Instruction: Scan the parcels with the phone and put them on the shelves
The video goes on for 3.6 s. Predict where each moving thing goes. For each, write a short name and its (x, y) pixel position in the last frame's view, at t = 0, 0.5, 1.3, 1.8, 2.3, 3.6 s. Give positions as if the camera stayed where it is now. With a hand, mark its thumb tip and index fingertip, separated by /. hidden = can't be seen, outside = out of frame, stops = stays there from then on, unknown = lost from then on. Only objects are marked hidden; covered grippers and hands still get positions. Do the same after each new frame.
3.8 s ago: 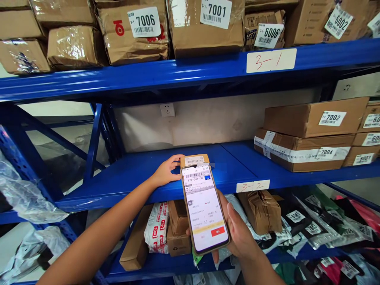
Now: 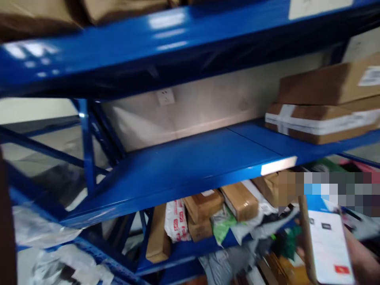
smartphone: hidden hidden (340, 214) (324, 221) (318, 222) (320, 217)

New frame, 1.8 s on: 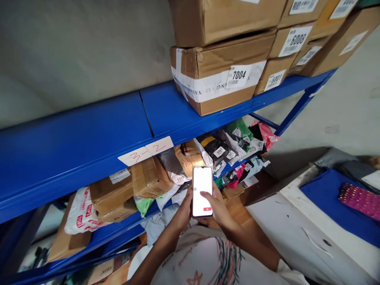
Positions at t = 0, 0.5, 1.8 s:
left hand: (194, 188)/(196, 180) (188, 190)/(194, 184) (191, 208)/(195, 179)
right hand: (201, 192)/(205, 180) (207, 198)/(203, 182) (202, 197)/(201, 179)

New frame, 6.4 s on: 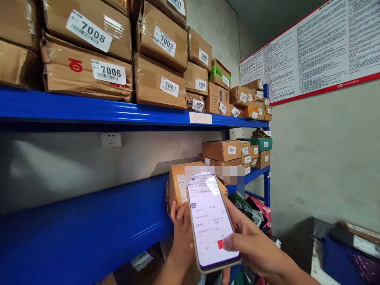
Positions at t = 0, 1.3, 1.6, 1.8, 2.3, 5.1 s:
smartphone: (212, 222) hidden hidden (253, 225) (253, 250) (203, 244)
large crumpled cardboard box: hidden (198, 180) (201, 173) (204, 173) (207, 175) (207, 175)

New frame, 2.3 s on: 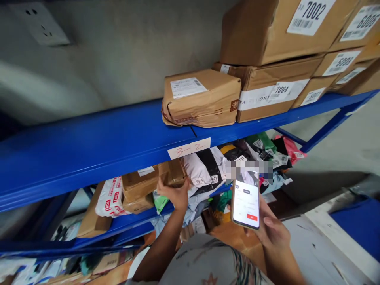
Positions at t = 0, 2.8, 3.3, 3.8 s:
smartphone: (246, 199) (189, 177) (190, 176) (201, 177)
taped brown box with marker writing: (172, 173) hidden hidden (183, 176)
right hand: (262, 218)/(251, 186) (191, 164)/(185, 164) (194, 174)/(186, 162) (208, 188)/(201, 162)

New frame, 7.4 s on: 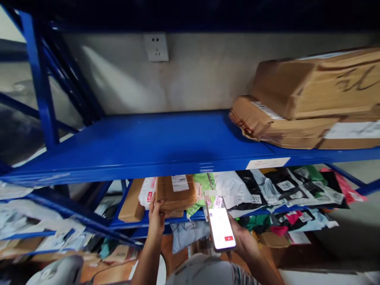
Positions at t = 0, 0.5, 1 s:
smartphone: (220, 224) (184, 205) (182, 198)
brown taped box with shipping label: (176, 192) (169, 193) (167, 194)
right hand: (230, 226)/(217, 209) (191, 198)/(180, 196) (190, 192)/(181, 187)

